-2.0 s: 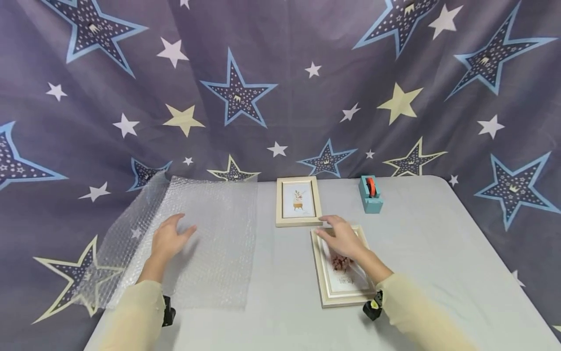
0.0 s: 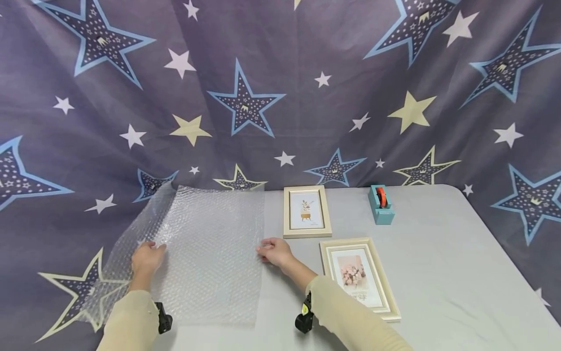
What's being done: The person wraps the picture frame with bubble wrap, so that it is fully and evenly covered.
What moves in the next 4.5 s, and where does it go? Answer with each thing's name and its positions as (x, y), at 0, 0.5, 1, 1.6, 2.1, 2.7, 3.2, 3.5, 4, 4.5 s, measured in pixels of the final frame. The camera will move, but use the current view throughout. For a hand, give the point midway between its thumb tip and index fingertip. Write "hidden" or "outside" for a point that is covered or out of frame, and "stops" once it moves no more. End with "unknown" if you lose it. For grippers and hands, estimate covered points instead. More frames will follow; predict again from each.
clear bubble wrap sheet: (209, 252) (212, 253) (211, 253) (220, 251) (225, 246) (230, 247) stops
left hand: (154, 244) (155, 245) (151, 244) (163, 233) (174, 220) (186, 217) (184, 219) (183, 217) (215, 221) (272, 235)
right hand: (253, 245) (251, 246) (254, 248) (267, 264) (268, 266) (270, 272) (268, 271) (274, 266) (311, 243) (364, 244)

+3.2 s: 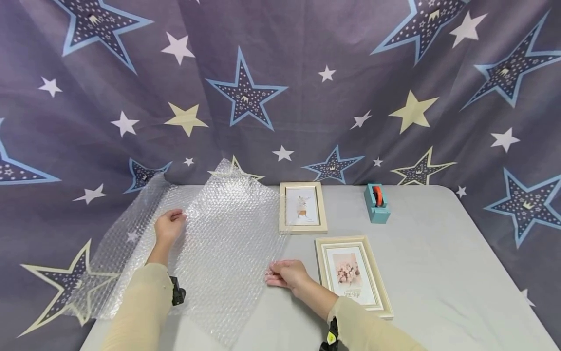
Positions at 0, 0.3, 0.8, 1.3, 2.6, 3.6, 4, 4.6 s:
large cream picture frame with pink flower print: (352, 277) (352, 277) (352, 277) (352, 277) (351, 276) (347, 260) (342, 254) (321, 241)
left hand: (178, 213) (176, 211) (210, 216) (269, 231) (314, 258) (313, 244) (306, 238) (284, 229)
right hand: (264, 267) (269, 262) (308, 240) (360, 242) (368, 261) (365, 251) (361, 247) (341, 233)

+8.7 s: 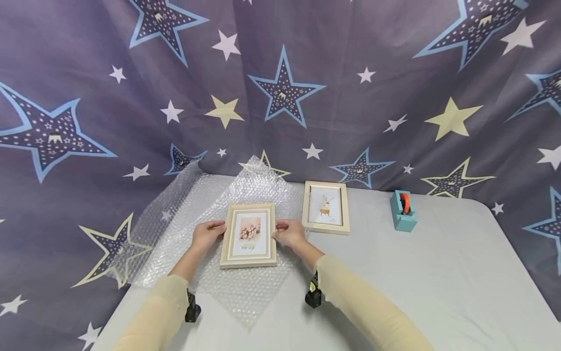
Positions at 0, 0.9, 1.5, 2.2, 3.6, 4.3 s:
left hand: (220, 223) (222, 232) (221, 234) (221, 235) (226, 238) (226, 239)
right hand: (269, 228) (295, 252) (276, 284) (267, 270) (271, 251) (267, 245)

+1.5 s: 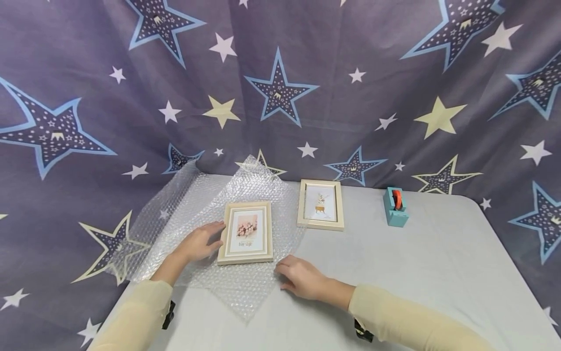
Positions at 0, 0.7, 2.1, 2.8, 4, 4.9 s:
left hand: (219, 232) (218, 232) (223, 235) (223, 236) (224, 236) (224, 195)
right hand: (273, 278) (264, 264) (267, 247) (264, 241) (256, 249) (260, 251)

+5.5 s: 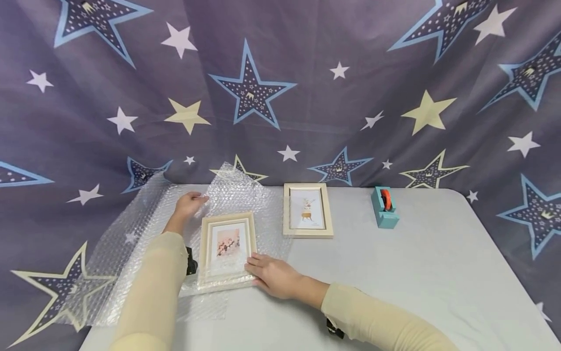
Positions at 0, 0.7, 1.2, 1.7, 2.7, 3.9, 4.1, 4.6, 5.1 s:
clear bubble wrap sheet: (225, 240) (226, 240) (225, 242) (226, 249) stops
left hand: (200, 195) (216, 186) (225, 183) (222, 218) (226, 266) (228, 270) unknown
right hand: (244, 272) (243, 273) (243, 276) (243, 280) (243, 282) (268, 241) (288, 229) (290, 230) (280, 233)

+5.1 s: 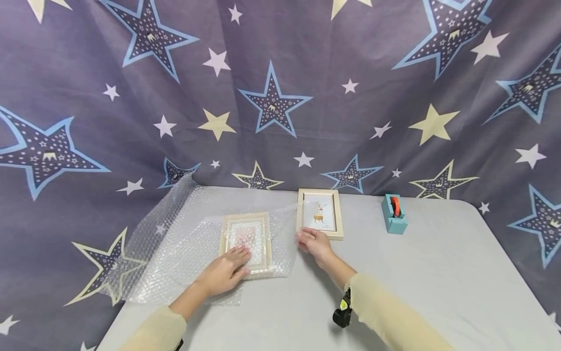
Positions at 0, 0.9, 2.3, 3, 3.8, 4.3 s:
left hand: (245, 261) (244, 261) (244, 261) (242, 242) (241, 245) (241, 240)
right hand: (294, 231) (270, 227) (244, 251) (253, 255) stops

